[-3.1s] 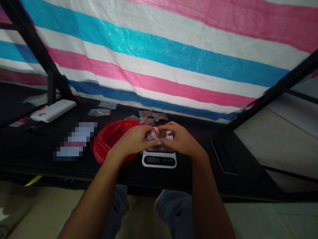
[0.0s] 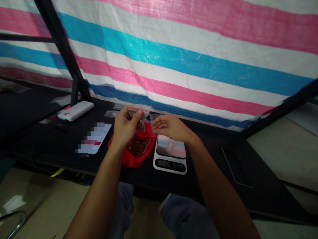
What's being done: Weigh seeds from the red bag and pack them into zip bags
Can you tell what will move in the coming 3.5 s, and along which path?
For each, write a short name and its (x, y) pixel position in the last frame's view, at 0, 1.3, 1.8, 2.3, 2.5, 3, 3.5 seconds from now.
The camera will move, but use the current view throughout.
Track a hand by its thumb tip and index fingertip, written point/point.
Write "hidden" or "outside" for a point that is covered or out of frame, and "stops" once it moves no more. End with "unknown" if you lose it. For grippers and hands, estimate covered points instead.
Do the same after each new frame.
small clear zip bag: (138, 119) (167, 135) (183, 127) (181, 126) stops
small clear zip bag: (111, 114) (111, 114) (116, 113) (120, 113) (118, 111) (165, 122) (172, 135)
left hand: (146, 109)/(142, 113) (171, 128)/(170, 130) (139, 107)/(139, 110) (119, 117)/(121, 114) (120, 113)/(118, 112) (163, 121)/(160, 124) (163, 125)/(164, 126)
right hand: (155, 131)/(155, 127) (172, 131)/(172, 134) (192, 122)/(191, 122) (186, 125)/(183, 123) (188, 125)/(185, 123) (175, 127)/(171, 126) (181, 132)/(180, 136)

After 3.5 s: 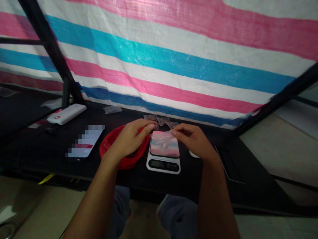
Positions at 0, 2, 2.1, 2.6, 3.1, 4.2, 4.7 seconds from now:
small clear zip bag: (164, 135) (185, 140) stops
right hand: (172, 131)/(172, 135) (135, 147)/(133, 152) (135, 147)/(133, 152) (138, 146)/(134, 149) (154, 135)/(149, 133) (166, 139)/(162, 137) (174, 137)/(171, 137)

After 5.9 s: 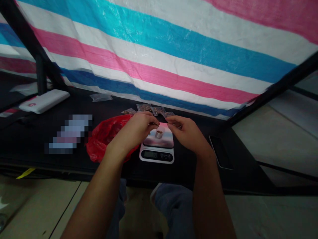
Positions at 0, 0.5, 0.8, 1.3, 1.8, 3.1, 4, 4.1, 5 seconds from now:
left hand: (157, 124)/(161, 128) (161, 129)/(170, 127) (162, 130)/(169, 129) (150, 122)/(157, 120) (139, 131)/(141, 129) unknown
right hand: (169, 125)/(162, 120) (170, 125)/(165, 122) (170, 125)/(165, 122) (159, 126)/(156, 126) (151, 131)/(149, 135) (125, 140)/(117, 142) (122, 145)/(121, 143) (122, 145)/(120, 143) (126, 141)/(120, 145)

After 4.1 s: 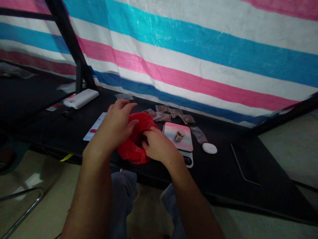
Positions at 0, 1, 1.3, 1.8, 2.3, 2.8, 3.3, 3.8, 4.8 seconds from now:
left hand: (135, 118)/(137, 105) (142, 144)/(146, 141) (141, 142)/(145, 141) (144, 141)/(149, 139) (148, 138)/(150, 140) (146, 138)/(151, 139) (147, 137)/(151, 138) (145, 134)/(149, 136) (183, 132)/(188, 135)
right hand: (143, 142)/(142, 141) (147, 139)/(142, 142) (161, 131)/(156, 134) (181, 132)/(179, 132) (181, 133)/(177, 129) (185, 131)/(175, 126) (186, 130)/(180, 121) (188, 129)/(182, 122) (189, 130)/(183, 126)

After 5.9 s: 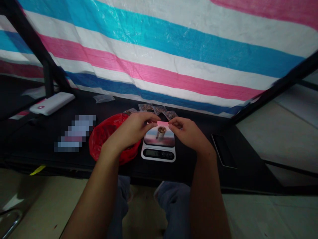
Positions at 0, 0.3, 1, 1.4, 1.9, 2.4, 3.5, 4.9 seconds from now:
small clear zip bag: hidden hidden (180, 128) (180, 128) (181, 127) (181, 127) (185, 123) (149, 133)
red plastic bag of seeds: (114, 138) (114, 138) (114, 138) (114, 138) (114, 138) (119, 133) (115, 131) (115, 131)
left hand: (156, 124)/(161, 123) (129, 138)/(133, 138) (131, 138)/(135, 138) (133, 139)/(139, 139) (134, 138)/(138, 138) (135, 138)/(138, 128) (140, 128)/(145, 123) (156, 137)/(154, 132)
right hand: (170, 126)/(167, 126) (169, 131)/(167, 134) (158, 138)/(156, 142) (169, 128)/(166, 129) (175, 123)/(171, 124) (181, 133)/(183, 126) (185, 131)/(189, 120) (161, 136)/(161, 131)

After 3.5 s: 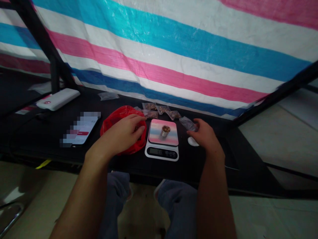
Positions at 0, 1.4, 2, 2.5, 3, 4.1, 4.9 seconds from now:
small clear cup: (165, 131) (165, 131) (163, 132) (163, 127) (167, 122) (164, 128) (163, 131)
small clear zip bag: (188, 123) (153, 131) (154, 131) (156, 128) (158, 125) (156, 124) (187, 125)
left hand: (145, 127)/(150, 121) (160, 135)/(158, 131) (163, 138)/(163, 127) (166, 136)/(167, 120) (166, 129)/(164, 111) (164, 136)/(161, 106) (126, 112)/(125, 115)
right hand: (188, 131)/(193, 120) (165, 135)/(165, 130) (163, 137)/(158, 130) (162, 129)/(156, 118) (166, 128)/(167, 116) (164, 125)/(162, 127) (177, 128)/(178, 121)

